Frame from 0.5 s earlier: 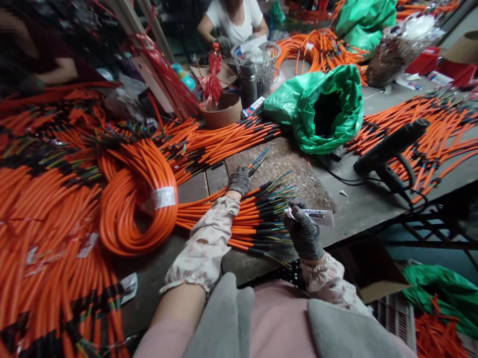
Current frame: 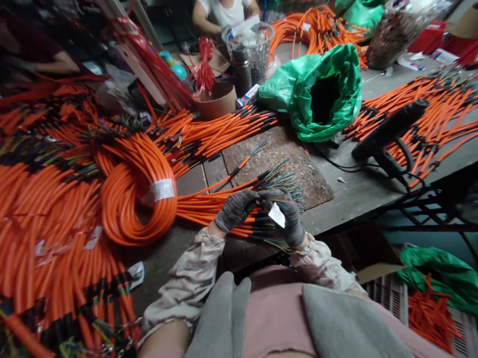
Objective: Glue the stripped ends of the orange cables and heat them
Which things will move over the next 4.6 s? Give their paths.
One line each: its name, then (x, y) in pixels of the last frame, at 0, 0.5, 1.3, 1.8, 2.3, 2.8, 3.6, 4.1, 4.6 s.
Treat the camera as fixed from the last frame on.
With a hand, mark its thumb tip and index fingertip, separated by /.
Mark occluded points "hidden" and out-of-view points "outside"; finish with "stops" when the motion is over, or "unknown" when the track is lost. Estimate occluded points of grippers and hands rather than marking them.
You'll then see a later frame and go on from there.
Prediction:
white glue tube: (276, 213) (264, 228) (253, 229) (247, 225) (251, 224) (251, 226) (271, 209) (271, 212) (272, 214)
coiled bundle of orange cables: (152, 192) (140, 204) (135, 206) (135, 207) (135, 207) (136, 207) (127, 212) (137, 209) (152, 199)
left hand: (254, 198)/(258, 194) (246, 217)/(250, 213) (220, 239)/(223, 236) (232, 257)/(199, 220) (233, 258)/(200, 221) unknown
right hand: (266, 205)/(261, 196) (254, 217)/(248, 213) (235, 224)/(235, 225) (220, 225)/(230, 221) (220, 228)/(237, 225) (222, 224)/(237, 225) (244, 209)/(258, 210) (245, 225)/(260, 220) unknown

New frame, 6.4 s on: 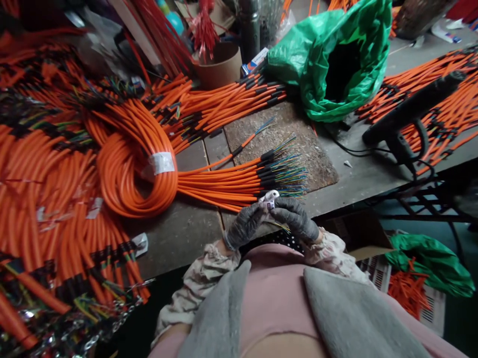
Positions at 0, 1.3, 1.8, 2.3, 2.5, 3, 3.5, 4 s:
white glue tube: (269, 201) (270, 213) (272, 219) (305, 180) (323, 177) (305, 176) (266, 177) (251, 201)
coiled bundle of orange cables: (152, 167) (152, 167) (152, 167) (152, 167) (152, 165) (153, 162) (145, 168) (142, 171)
left hand: (273, 213)/(271, 211) (273, 211)/(273, 210) (272, 208)/(273, 208) (275, 180)/(275, 181) (249, 150)/(249, 141) (258, 159)/(259, 160) (233, 198)/(234, 195) (227, 243)/(192, 197)
right hand: (271, 209)/(265, 209) (275, 215)/(265, 213) (273, 213)/(262, 211) (296, 178)/(292, 170) (310, 169)/(304, 168) (283, 172)/(274, 162) (253, 182)/(244, 182) (222, 194)/(217, 206)

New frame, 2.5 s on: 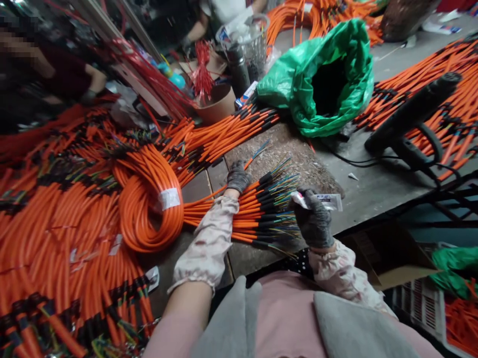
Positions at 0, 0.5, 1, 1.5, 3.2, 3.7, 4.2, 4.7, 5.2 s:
white glue tube: (320, 201) (295, 207) (253, 216) (242, 241) (292, 256) (346, 200) (376, 169) stops
coiled bundle of orange cables: (162, 201) (158, 204) (152, 211) (149, 213) (152, 213) (152, 210) (163, 202) (163, 203) (165, 199)
left hand: (249, 174)/(248, 166) (250, 192)/(252, 191) (223, 239)/(226, 233) (219, 288)/(184, 242) (240, 248)/(244, 230) (276, 202)/(276, 182) (253, 244)/(252, 215) (243, 218)/(255, 214) (243, 180)/(249, 168)
right hand: (306, 193)/(300, 192) (274, 203)/(266, 192) (240, 222)/(234, 220) (211, 237)/(212, 245) (259, 237)/(256, 229) unknown

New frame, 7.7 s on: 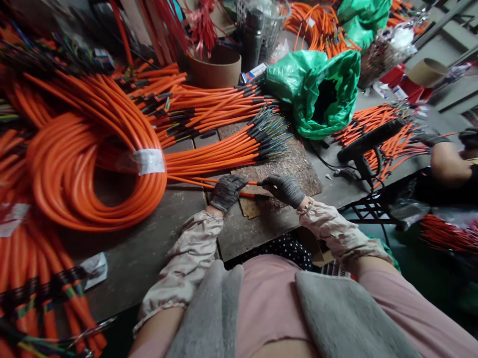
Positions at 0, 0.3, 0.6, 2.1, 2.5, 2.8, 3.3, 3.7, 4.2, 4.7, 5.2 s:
left hand: (241, 184)/(247, 184) (249, 191)/(248, 191) (247, 189)/(248, 189) (242, 184)/(243, 183) (241, 185)/(244, 184) (242, 184)/(243, 184) (242, 184)/(243, 181) (241, 182)/(243, 180) (240, 182)/(240, 177) stops
right hand: (263, 187)/(262, 185) (265, 171)/(262, 169) (263, 164)/(262, 164) (267, 183)/(269, 185) unknown

